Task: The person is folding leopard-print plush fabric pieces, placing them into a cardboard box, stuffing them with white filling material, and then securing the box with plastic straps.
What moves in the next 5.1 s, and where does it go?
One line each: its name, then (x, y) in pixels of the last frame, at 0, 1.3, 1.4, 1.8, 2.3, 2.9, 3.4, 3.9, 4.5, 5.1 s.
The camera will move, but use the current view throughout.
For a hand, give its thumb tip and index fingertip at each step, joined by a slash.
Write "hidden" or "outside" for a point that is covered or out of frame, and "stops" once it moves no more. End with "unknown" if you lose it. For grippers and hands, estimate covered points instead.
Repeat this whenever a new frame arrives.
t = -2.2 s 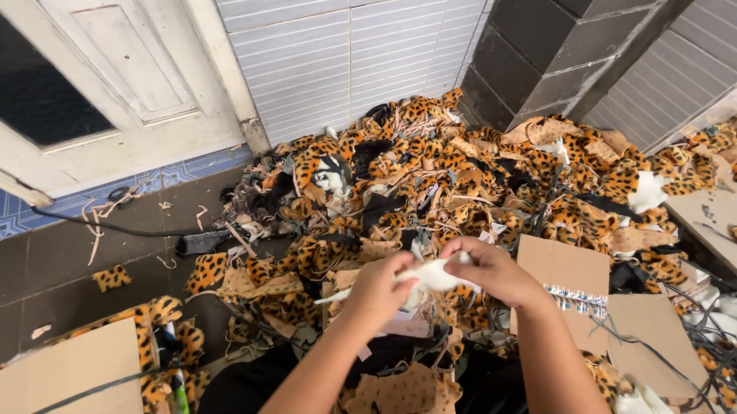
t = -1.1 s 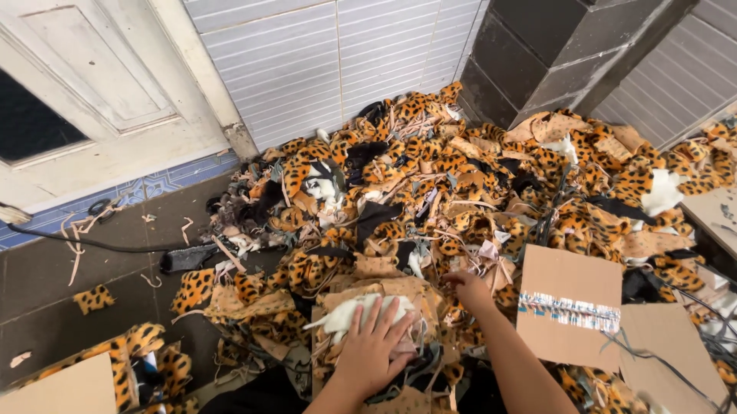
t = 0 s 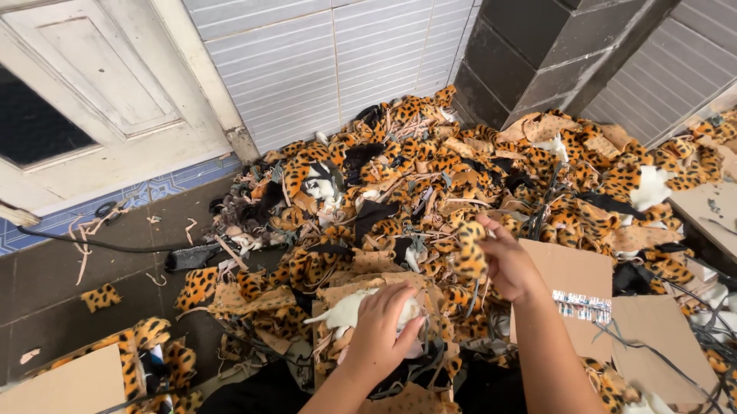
small leopard-print scrap: (470, 251) (406, 325) (400, 322) stops
leopard-print plush piece: hidden hidden hidden hidden (455, 301) (464, 187) (466, 200) (429, 269) (416, 331) (368, 367)
left hand: (420, 317)/(416, 289) (399, 322)/(398, 321) (399, 320)/(398, 318) (396, 319)/(395, 316) (394, 320)/(397, 313) (395, 317)/(397, 311) (399, 314)/(400, 315) (428, 297)/(406, 250) (394, 323)/(414, 319) (365, 368)/(362, 349)
right hand: (477, 245)/(475, 220) (448, 275)/(441, 277) (435, 274)/(435, 271) (430, 257)/(428, 262) (436, 259)/(436, 282) (456, 201)/(460, 196) (473, 191)/(474, 189) (441, 287)/(433, 242) (431, 305)/(405, 300) (387, 370)/(381, 348)

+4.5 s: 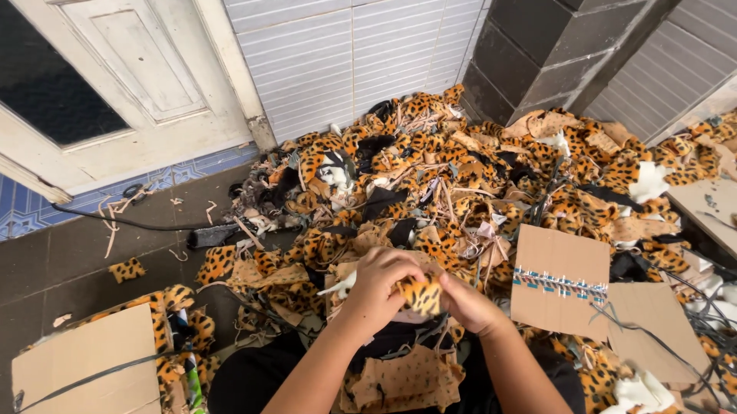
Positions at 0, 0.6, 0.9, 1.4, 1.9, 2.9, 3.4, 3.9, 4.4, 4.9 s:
leopard-print plush piece: (421, 293) (377, 326) (396, 307) (402, 304) (402, 304) hidden hidden hidden hidden hidden
leopard-print plush piece: hidden hidden hidden (428, 229) (415, 299) (394, 293) (368, 295) stops
leopard-print plush piece: hidden hidden hidden hidden hidden (470, 294) (464, 251) (424, 312) (409, 331) (378, 352)
left hand: (401, 285)/(420, 278) (374, 324)/(372, 311) (372, 309)/(366, 292) (389, 288)/(392, 284) (418, 289)/(415, 280) (368, 287)/(361, 278) (439, 264)/(440, 256) (428, 309)/(418, 306) (416, 327)/(416, 316) (352, 346)/(347, 334)
right hand: (436, 270)/(412, 269) (394, 329)/(389, 311) (425, 288)/(427, 286) (433, 231)/(433, 240) (425, 277)/(417, 280) (480, 284)/(467, 284) (480, 256)/(484, 245) (438, 306)/(435, 287) (435, 310)/(439, 297) (413, 344)/(404, 330)

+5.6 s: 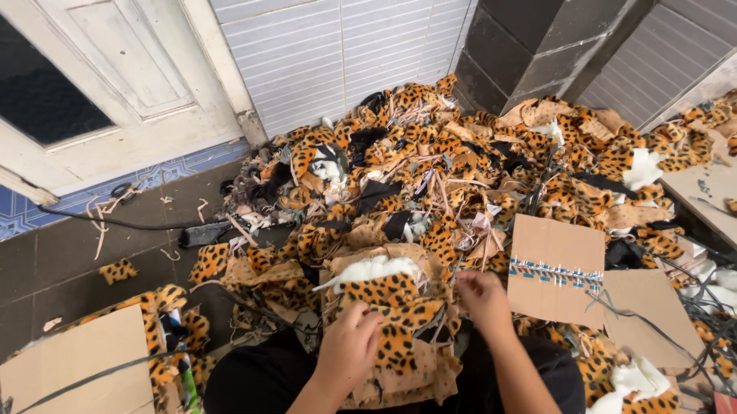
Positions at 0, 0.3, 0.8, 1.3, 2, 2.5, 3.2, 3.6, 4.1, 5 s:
leopard-print plush piece: hidden (450, 268) (449, 221) (427, 287) (393, 376) (388, 369) (400, 359) stops
leopard-print plush piece: hidden hidden hidden hidden hidden hidden (473, 268) (458, 233) (460, 222) (428, 347)
left hand: (378, 325)/(381, 320) (408, 280)/(412, 278) (418, 247)/(424, 249) (421, 289)/(431, 256) (361, 389)/(369, 357) (364, 373)/(362, 372) (427, 311)/(417, 272) (425, 308)/(416, 271) (485, 286)/(458, 225) (423, 365)/(413, 363)
right hand: (457, 284)/(456, 282) (450, 262)/(440, 256) (461, 221)/(456, 221) (465, 264)/(393, 254) (429, 368)/(425, 338) (422, 362)/(413, 356) (473, 269)/(477, 263) (488, 248)/(474, 236) (484, 246)/(472, 234) (431, 309)/(423, 292)

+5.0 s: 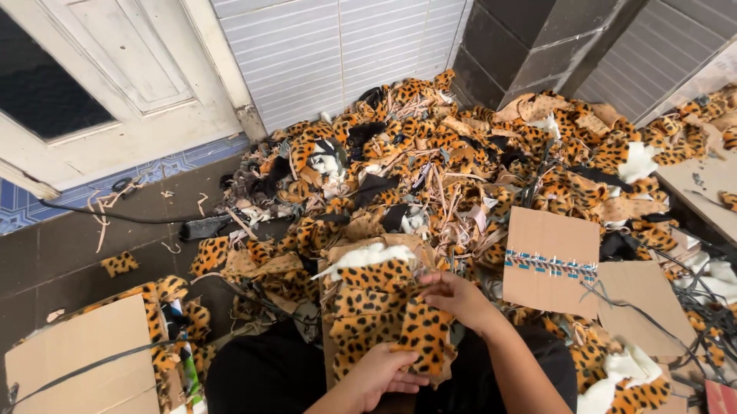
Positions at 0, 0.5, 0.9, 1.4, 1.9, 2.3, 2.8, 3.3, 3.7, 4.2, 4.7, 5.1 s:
leopard-print plush piece: (424, 335) (405, 282) (413, 271) stops
long leopard-print plush strip: hidden hidden hidden hidden (491, 218) (494, 227) (466, 276) (433, 349) (422, 320) (433, 353) (411, 361) (405, 359)
left hand: (419, 354)/(409, 352) (390, 300)/(398, 301) (393, 294)/(380, 263) (398, 298)/(384, 268) (410, 273)/(411, 257) (414, 278)/(418, 265) (481, 306)/(463, 270) (445, 343)/(443, 327) (380, 323)/(377, 313) (432, 404)/(446, 382) (380, 348)/(392, 340) (379, 348)/(390, 341)
right hand: (427, 299)/(420, 283) (421, 257)/(413, 250) (397, 289)/(398, 260) (479, 252)/(481, 244) (496, 242)/(498, 226) (517, 225)/(519, 229) (495, 232)/(501, 234) (436, 289)/(436, 288) (469, 271)/(471, 264) (427, 299)/(424, 284) (422, 342)/(439, 346) (424, 345)/(438, 347)

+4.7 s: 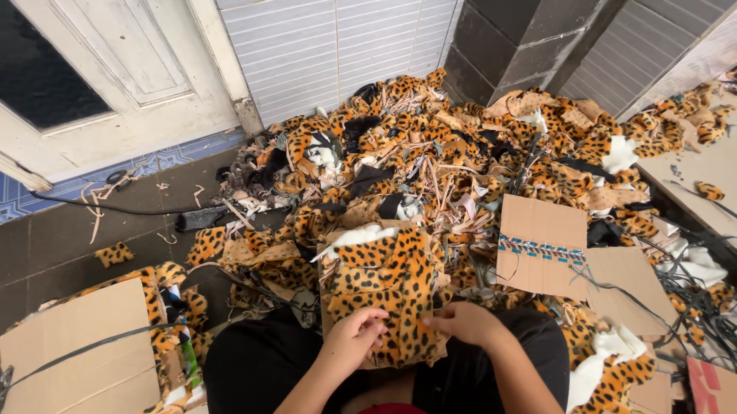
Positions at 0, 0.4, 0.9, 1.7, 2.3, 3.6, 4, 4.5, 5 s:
long leopard-print plush strip: (412, 319) (406, 319) (418, 329) (439, 292) (439, 292) hidden hidden hidden hidden
cardboard square with patterned tape: (542, 247) (542, 247) (542, 247) (550, 236) (492, 184) (383, 289) stops
dark plastic strap: hidden hidden hidden hidden hidden hidden hidden (449, 294) (461, 255)
left hand: (379, 323)/(390, 316) (378, 323)/(388, 318) (410, 323)/(417, 311) (529, 254)/(533, 249) (429, 189)/(399, 164) (425, 304)/(419, 263) (424, 304)/(419, 260) (422, 306)/(415, 263) (427, 308)/(405, 255)
right hand: (419, 319)/(436, 325) (420, 324)/(435, 326) (423, 304)/(417, 295) (530, 264)/(542, 269) (505, 245)/(510, 218) (437, 286)/(428, 264) (489, 282)/(484, 268) (445, 302)/(446, 299) (473, 225)/(476, 233)

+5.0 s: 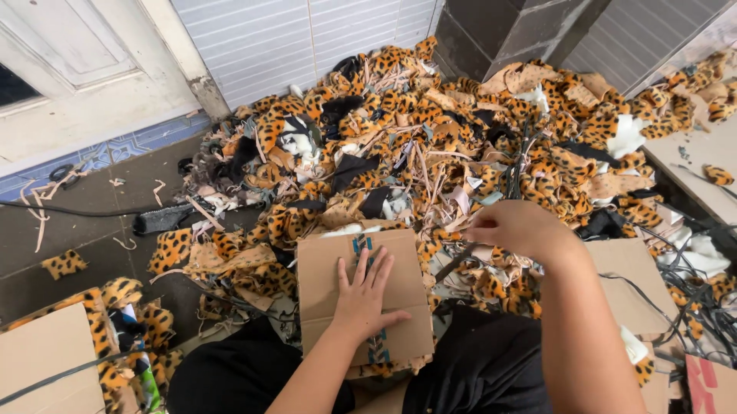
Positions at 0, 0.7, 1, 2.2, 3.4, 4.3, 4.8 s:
dark plastic strap: (454, 263) (386, 273) (355, 270) (332, 271) (286, 293) (274, 295) (312, 291)
left hand: (415, 318)/(391, 257) (358, 264)/(359, 234) (338, 259)/(338, 231) (307, 269)/(301, 268) (286, 300)/(291, 301) (261, 289)/(258, 308) (287, 295)/(288, 314)
right hand: (467, 230)/(470, 236) (420, 225)/(415, 207) (341, 270)/(343, 263) (332, 278)/(326, 271) (289, 289)/(280, 297) (276, 275)/(275, 266) (313, 244)/(309, 239)

